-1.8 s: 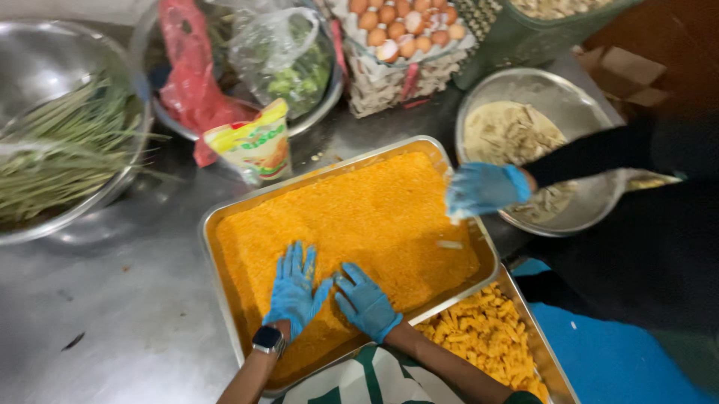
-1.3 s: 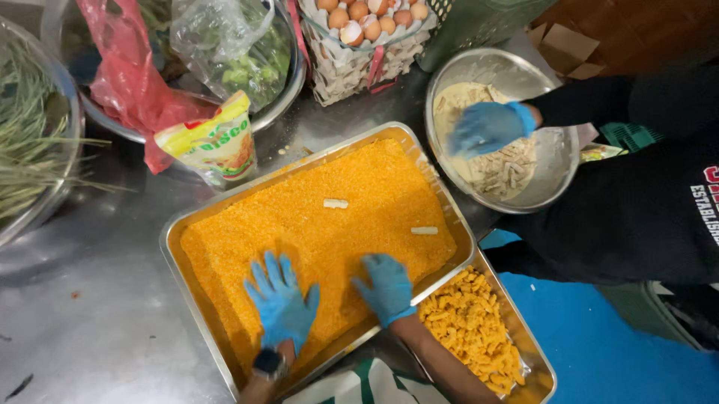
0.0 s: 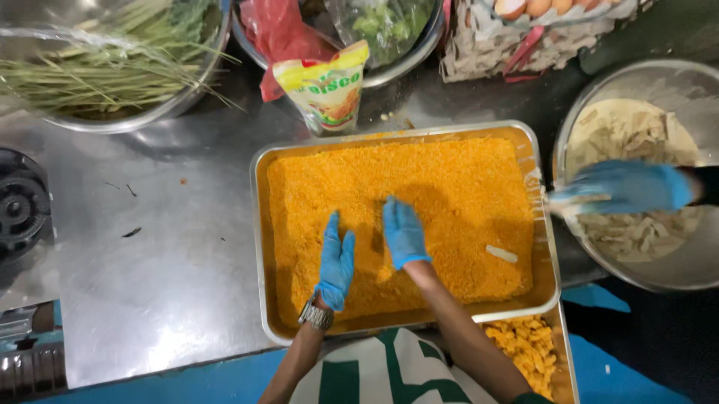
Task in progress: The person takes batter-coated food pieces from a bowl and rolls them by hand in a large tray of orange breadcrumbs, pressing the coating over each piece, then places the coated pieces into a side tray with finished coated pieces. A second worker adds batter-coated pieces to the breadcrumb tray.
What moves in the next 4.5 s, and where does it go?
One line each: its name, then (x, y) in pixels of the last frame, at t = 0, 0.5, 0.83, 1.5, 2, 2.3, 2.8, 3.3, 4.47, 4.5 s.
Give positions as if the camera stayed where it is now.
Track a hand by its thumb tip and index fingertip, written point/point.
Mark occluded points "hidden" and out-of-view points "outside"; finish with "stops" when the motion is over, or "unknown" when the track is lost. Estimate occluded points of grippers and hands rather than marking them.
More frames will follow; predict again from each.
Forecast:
battered food strip: hidden (355, 218) (401, 240) (509, 294) (517, 361) hidden hidden hidden hidden hidden
battered food strip: hidden (460, 219) (460, 219) (460, 219) (431, 220) (415, 221) (390, 222) (397, 231) hidden hidden
battered food strip: hidden hidden hidden (430, 175) (430, 175) (430, 175) (430, 175) (430, 175) (358, 198) (355, 205)
left hand: (350, 237)/(335, 215) (359, 234)/(344, 216) (346, 228)/(341, 211) (410, 243)/(401, 210) (464, 245)/(456, 213) (416, 248)/(416, 225) (390, 250)/(379, 230) (374, 238)/(356, 217) (372, 202)/(367, 196) (368, 207)/(364, 200)
right hand: (374, 209)/(377, 205) (381, 212)/(378, 205) (367, 213)/(375, 196) (499, 294)/(489, 288) (505, 347)/(523, 346) (480, 293)/(487, 284) (401, 234)/(408, 223) (391, 240)/(407, 223) (440, 249)/(446, 241) (428, 242)/(437, 234)

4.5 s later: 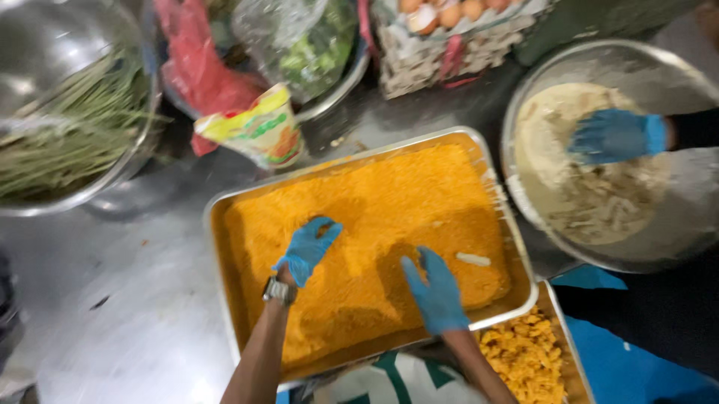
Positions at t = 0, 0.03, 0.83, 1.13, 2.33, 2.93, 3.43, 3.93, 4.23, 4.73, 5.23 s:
battered food strip: (322, 229) (321, 238) (394, 281) hidden hidden hidden hidden hidden hidden hidden hidden
battered food strip: hidden hidden (385, 201) (385, 201) hidden hidden (359, 261) hidden hidden hidden hidden
left hand: (338, 231)/(333, 224) (335, 237)/(330, 230) (384, 258)/(360, 237) (437, 247)/(434, 212) (376, 188)/(369, 172) (373, 208)/(363, 191) (345, 261)/(348, 250) (399, 241)/(405, 229) (389, 281)/(403, 258) (366, 281)/(357, 253) (352, 277)/(336, 261)
right hand: (412, 267)/(419, 257) (400, 262)/(409, 251) (387, 294)/(394, 273) (491, 354)/(495, 340) (389, 285)/(404, 266) (391, 280)/(394, 270) (354, 272)/(363, 254) (516, 349)/(506, 344) (512, 355)/(524, 355) (398, 267)/(400, 263) (394, 276)/(394, 270)

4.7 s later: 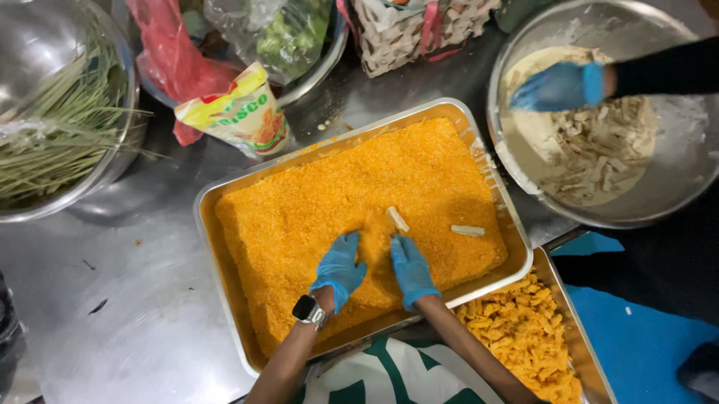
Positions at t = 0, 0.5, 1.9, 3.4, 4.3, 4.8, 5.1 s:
battered food strip: (398, 219) (398, 219) (395, 244) hidden hidden hidden hidden
battered food strip: hidden hidden (389, 206) (350, 236) hidden hidden hidden
battered food strip: hidden hidden hidden (388, 198) hidden hidden (370, 238)
left hand: (366, 257)/(355, 230) (352, 253)/(334, 239) (352, 245)/(336, 231) (335, 234)/(327, 224) (369, 238)/(358, 220) (357, 250)/(354, 239) (337, 255)/(320, 238)
right hand: (397, 241)/(399, 238) (393, 248)/(393, 243) (386, 250)/(399, 241) (349, 245)/(361, 227) (523, 310)/(533, 307) (374, 238)/(382, 228) (358, 245)/(375, 229)

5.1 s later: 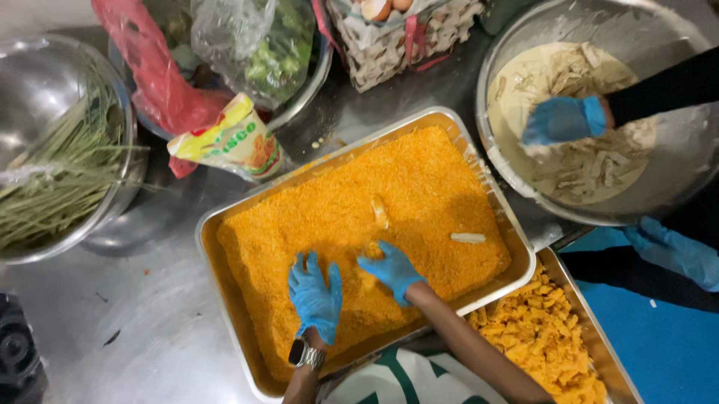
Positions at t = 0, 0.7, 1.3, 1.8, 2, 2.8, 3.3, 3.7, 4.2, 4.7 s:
battered food strip: (372, 250) (374, 307) (468, 306) hidden hidden hidden hidden hidden hidden hidden
battered food strip: (380, 213) (369, 243) (365, 240) (388, 261) (388, 261) (369, 265) (446, 275) hidden hidden hidden
left hand: (339, 270)/(321, 254) (362, 246)/(359, 234) (359, 250)/(351, 242) (338, 266)/(318, 254) (366, 268)/(359, 250) (357, 293)/(339, 272) (363, 206)/(348, 197) (428, 210)/(425, 205) (393, 277)/(390, 256) (362, 269)/(348, 259)
right hand: (359, 259)/(376, 241) (378, 316)/(379, 300) (466, 321)/(459, 302) (521, 320)/(536, 312) (429, 263)/(437, 244) (371, 281)/(373, 251) (436, 289)/(436, 266) (519, 347)/(517, 334) (459, 285)/(459, 281) (396, 252)/(398, 244)

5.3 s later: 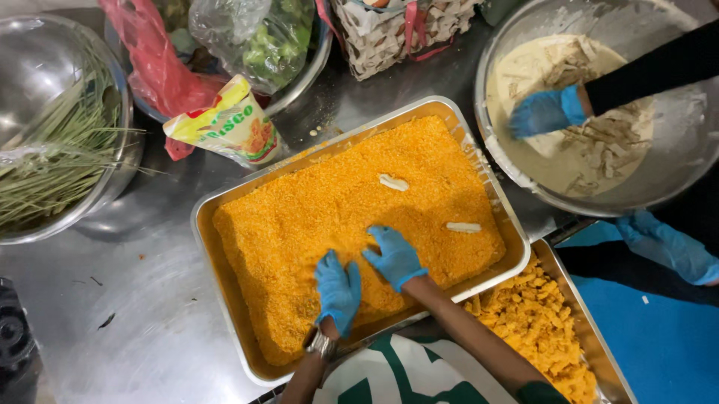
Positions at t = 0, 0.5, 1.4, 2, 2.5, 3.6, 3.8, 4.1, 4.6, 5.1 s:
long battered food strip: (463, 227) (463, 227) (414, 225) (388, 225) (420, 240) hidden hidden hidden hidden hidden
battered food strip: (372, 244) (475, 278) hidden hidden hidden hidden hidden hidden hidden hidden
battered food strip: (393, 182) (393, 182) (393, 182) (393, 182) (393, 182) hidden hidden hidden (364, 225) (395, 259)
left hand: (352, 262)/(329, 248) (421, 235)/(404, 216) (360, 238)/(360, 229) (355, 253)/(342, 238) (366, 224)/(343, 210) (395, 218)/(373, 192) (392, 210)/(374, 196) (350, 241)/(337, 229) (324, 243)/(304, 234) (383, 212)/(375, 200)
right hand: (365, 250)/(371, 228) (478, 270)/(468, 257) (434, 245)/(444, 231) (379, 237)/(391, 223) (412, 252)/(411, 231) (516, 324)/(539, 323) (500, 285)/(511, 275) (386, 238)/(399, 225) (351, 241)/(360, 221) (381, 268)/(389, 244)

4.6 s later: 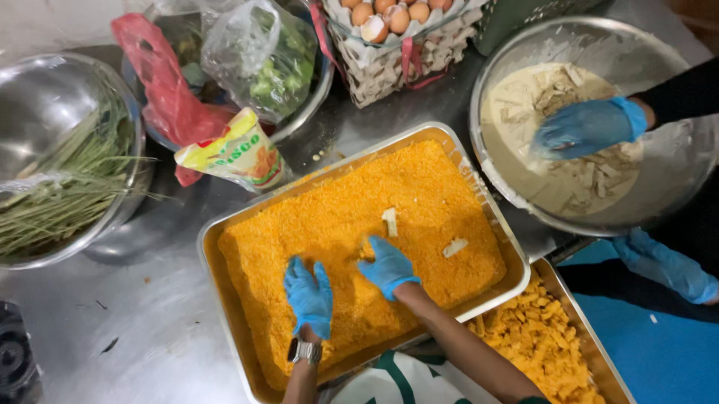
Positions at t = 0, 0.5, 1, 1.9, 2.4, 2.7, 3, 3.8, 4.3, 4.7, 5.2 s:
battered food strip: (366, 247) (396, 281) (405, 292) (511, 321) hidden hidden hidden hidden hidden hidden hidden
battered food strip: hidden hidden hidden hidden (427, 286) (442, 289) (530, 372) hidden hidden hidden hidden
battered food strip: (390, 221) hidden hidden hidden (387, 273) hidden hidden hidden hidden hidden hidden
battered food strip: hidden hidden hidden hidden hidden hidden (408, 231) (408, 231) (408, 231) (415, 271) hidden
left hand: (327, 265)/(308, 256) (385, 234)/(377, 222) (403, 226)/(374, 215) (364, 253)/(345, 240) (374, 261)/(394, 261) (385, 269)/(368, 246) (367, 218)/(363, 211) (381, 233)/(373, 230) (336, 269)/(339, 259) (387, 256)/(379, 241) (406, 257)/(396, 239)
right hand: (353, 263)/(362, 243) (384, 289)/(391, 265) (399, 305)/(402, 286) (520, 307)/(497, 298) (452, 267)/(422, 261) (465, 270)/(429, 262) (545, 340)/(525, 336) (374, 286)/(389, 260) (358, 270)/(367, 255) (406, 282)/(414, 262) (541, 330)/(558, 320)

